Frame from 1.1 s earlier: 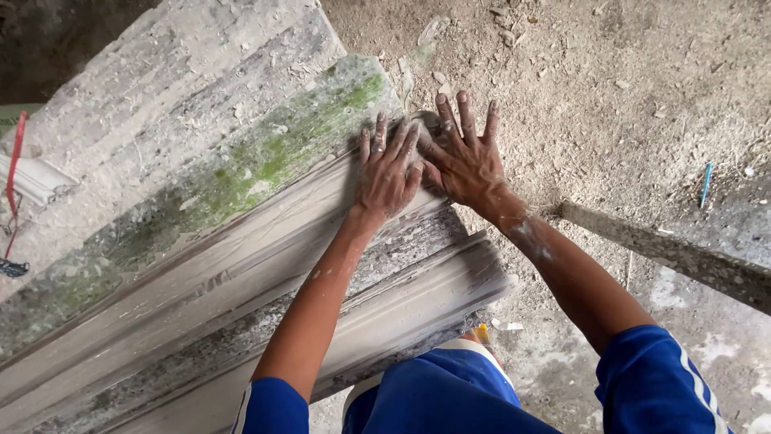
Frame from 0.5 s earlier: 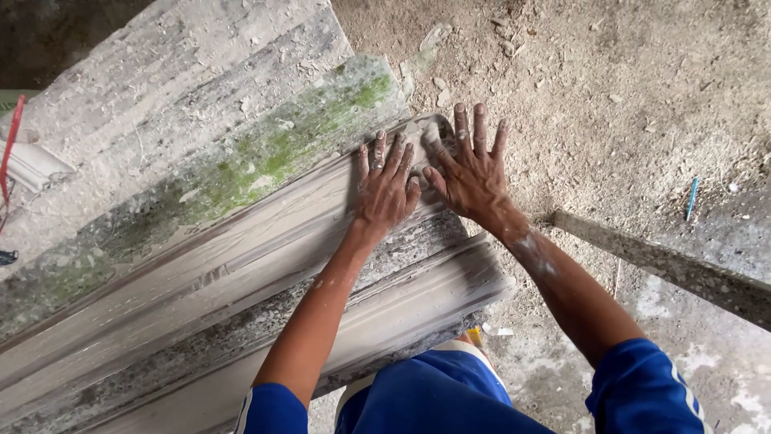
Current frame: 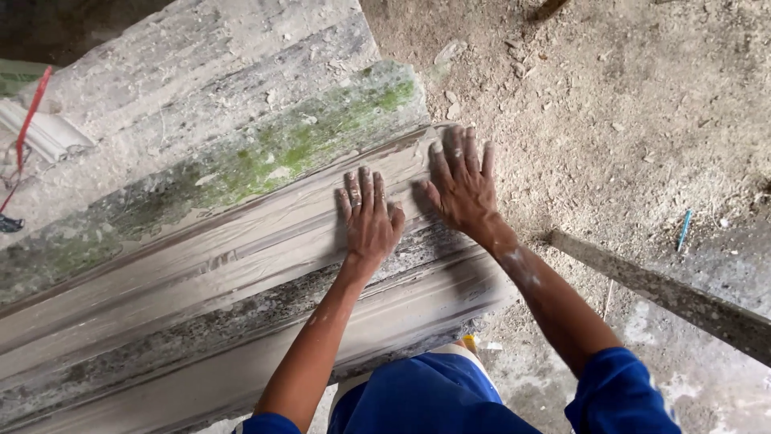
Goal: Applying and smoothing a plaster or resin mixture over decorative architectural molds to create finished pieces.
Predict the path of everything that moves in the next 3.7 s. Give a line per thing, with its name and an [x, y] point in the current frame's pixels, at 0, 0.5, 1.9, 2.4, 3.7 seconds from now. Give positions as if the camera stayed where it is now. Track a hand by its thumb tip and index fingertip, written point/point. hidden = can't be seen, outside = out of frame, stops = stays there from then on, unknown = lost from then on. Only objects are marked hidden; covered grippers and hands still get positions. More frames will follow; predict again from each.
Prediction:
left hand: [396, 204]/[375, 171] [380, 217]/[360, 185] outside outside outside
right hand: [418, 180]/[432, 143] [419, 207]/[425, 159] [114, 312]/[116, 265] [39, 339]/[30, 302] outside

